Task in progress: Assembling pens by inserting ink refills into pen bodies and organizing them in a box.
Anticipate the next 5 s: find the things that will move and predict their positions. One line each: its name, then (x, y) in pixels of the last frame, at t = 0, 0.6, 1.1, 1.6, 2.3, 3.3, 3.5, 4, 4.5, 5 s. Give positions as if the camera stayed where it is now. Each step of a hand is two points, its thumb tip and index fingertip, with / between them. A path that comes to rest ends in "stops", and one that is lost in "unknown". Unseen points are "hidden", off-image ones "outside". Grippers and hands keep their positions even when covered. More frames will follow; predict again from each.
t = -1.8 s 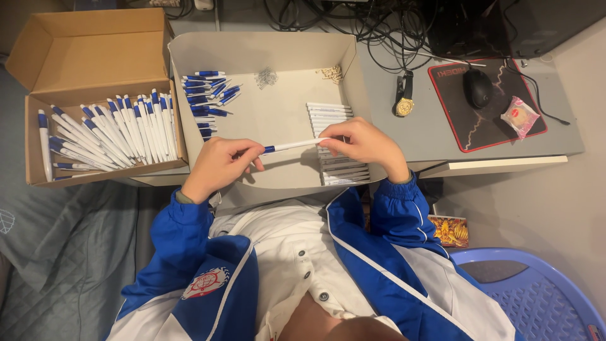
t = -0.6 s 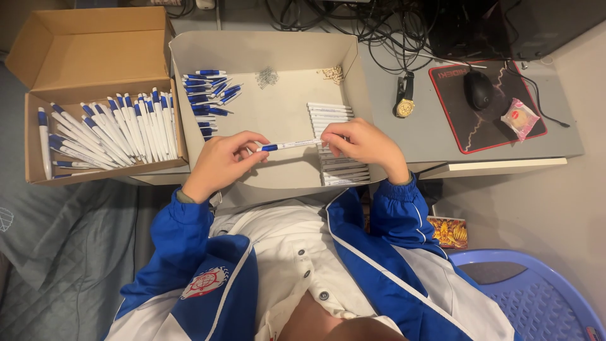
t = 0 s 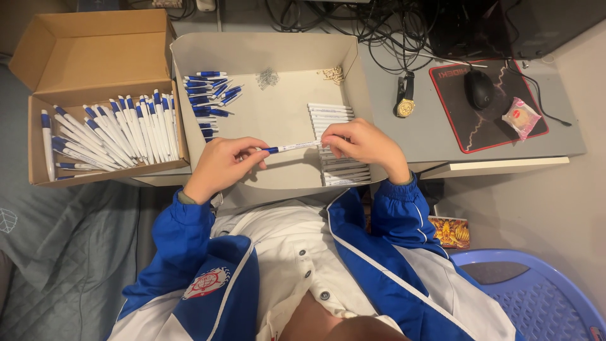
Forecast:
left hand: (262, 154)/(269, 151) (262, 151)/(268, 155) (262, 151)/(269, 151) (263, 155)/(267, 144) (262, 156)/(267, 150) (263, 152)/(270, 153) (265, 157)/(270, 142) (263, 160)/(269, 155) (263, 154)/(268, 162) (264, 151)/(266, 169)

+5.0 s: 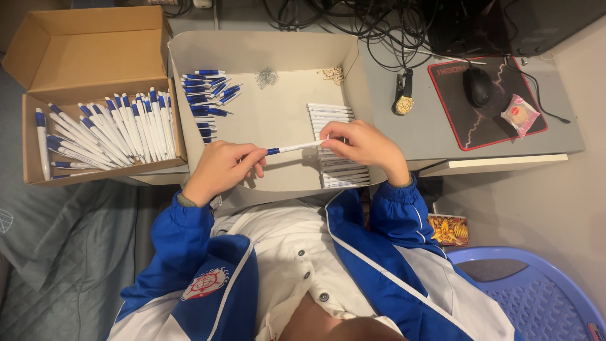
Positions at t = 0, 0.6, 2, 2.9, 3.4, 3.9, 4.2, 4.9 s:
left hand: (262, 149)/(264, 167) (266, 157)/(269, 154) (262, 157)/(267, 155) (268, 159)/(269, 153) (263, 160)/(268, 151) (264, 158)/(268, 155) (264, 156)/(267, 158) (265, 150)/(264, 170)

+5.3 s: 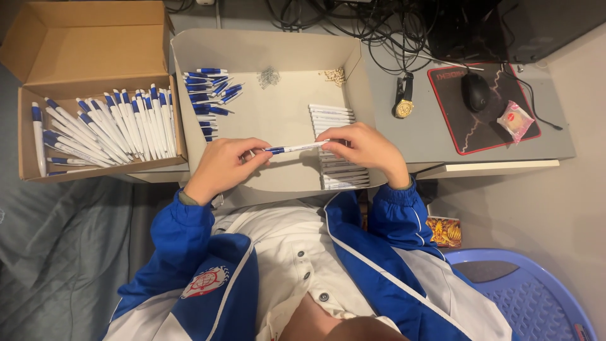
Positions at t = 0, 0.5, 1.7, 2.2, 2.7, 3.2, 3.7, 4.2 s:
blue and white pen top with clip: (274, 150) (267, 143) (268, 47) (309, 36) hidden hidden hidden hidden
white pen barrel: (309, 146) (309, 142) (310, 133) (310, 135) (307, 139) stops
tiny beige pen clicker piece: hidden hidden (278, 127) (278, 132) (276, 136) stops
left hand: (265, 154)/(270, 152) (258, 148)/(266, 140) (257, 51)/(261, 48) (287, 34)/(294, 32) (316, 38)/(324, 46) (331, 40)/(334, 46) (326, 45)/(330, 53) (326, 44)/(335, 53)

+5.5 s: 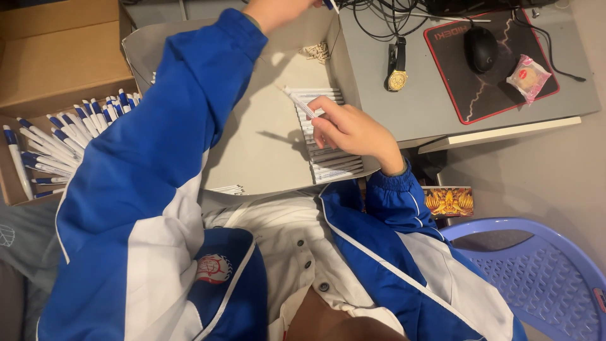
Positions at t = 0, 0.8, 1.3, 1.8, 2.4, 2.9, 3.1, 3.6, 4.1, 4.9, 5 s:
blue and white pen top with clip: (330, 5) (277, 28) (268, 62) (270, 22) hidden hidden hidden (191, 71) (195, 102) (202, 144) (202, 144)
left hand: outside/(309, 5) (309, 48)/(289, 43) (288, 82)/(278, 96) (277, 32)/(282, 36) (297, 41)/(306, 44) (304, 37)/(294, 45) (269, 53)/(262, 57) (198, 77)/(190, 75) (187, 111)/(187, 118) (192, 140)/(199, 142) (186, 141)/(193, 145)

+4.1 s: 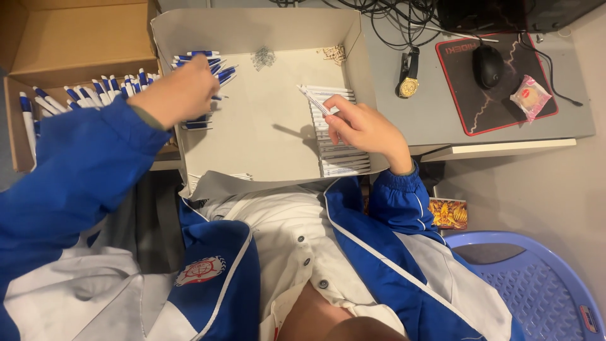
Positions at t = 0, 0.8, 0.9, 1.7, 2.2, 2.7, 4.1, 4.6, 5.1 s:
blue and white pen top with clip: (214, 90) (214, 132) (214, 132) hidden hidden hidden (196, 134) stops
white pen barrel: (317, 102) (315, 105) (316, 106) (309, 111) (304, 124) (304, 129) (318, 137) (321, 137) (324, 138)
thin white ink refill: hidden hidden hidden hidden hidden hidden (304, 141) (300, 141) (290, 144)
left hand: (205, 96)/(204, 104) (205, 126)/(212, 129) (200, 126)/(205, 132) (203, 124)/(206, 123) (243, 131)/(245, 107) (280, 135)/(280, 132) (298, 142)/(300, 144) (277, 142)/(286, 143) (262, 151)/(270, 150)
right hand: (328, 119)/(328, 119) (330, 120)/(322, 119) (330, 119)/(323, 118) (328, 122)/(318, 122) (326, 127)/(318, 132) (324, 128)/(317, 133) (316, 146)/(314, 139) (318, 138)/(305, 139) (317, 140)/(309, 141)

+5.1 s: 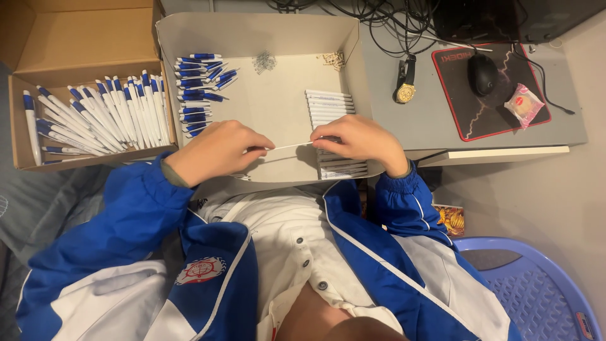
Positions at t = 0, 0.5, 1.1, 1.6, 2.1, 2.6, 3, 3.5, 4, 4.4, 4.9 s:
white pen barrel: (324, 140) (326, 139) (325, 139) (325, 136) (298, 91) (275, 53) (271, 53) (287, 50) (316, 111) (322, 135) (325, 144)
thin white ink refill: (290, 146) (246, 156) (227, 173) (236, 174) hidden hidden hidden hidden hidden hidden hidden
left hand: (263, 152)/(270, 151) (229, 149)/(232, 152) (210, 162)/(209, 164) (241, 160)/(244, 162) (255, 186)/(253, 185) (257, 197)/(253, 184) (170, 119)/(175, 119) (144, 132)/(136, 124) (135, 136)/(132, 127) (130, 139)/(130, 129) (128, 138)/(129, 125)
right hand: (317, 142)/(308, 143) (317, 141)/(311, 143) (316, 142)/(312, 142) (319, 139)/(309, 138) (306, 96)/(298, 96) (277, 53)/(275, 55) (276, 50)/(266, 45) (292, 48)/(287, 47) (314, 118)/(310, 117) (324, 138)/(320, 134) (325, 145)/(325, 142)

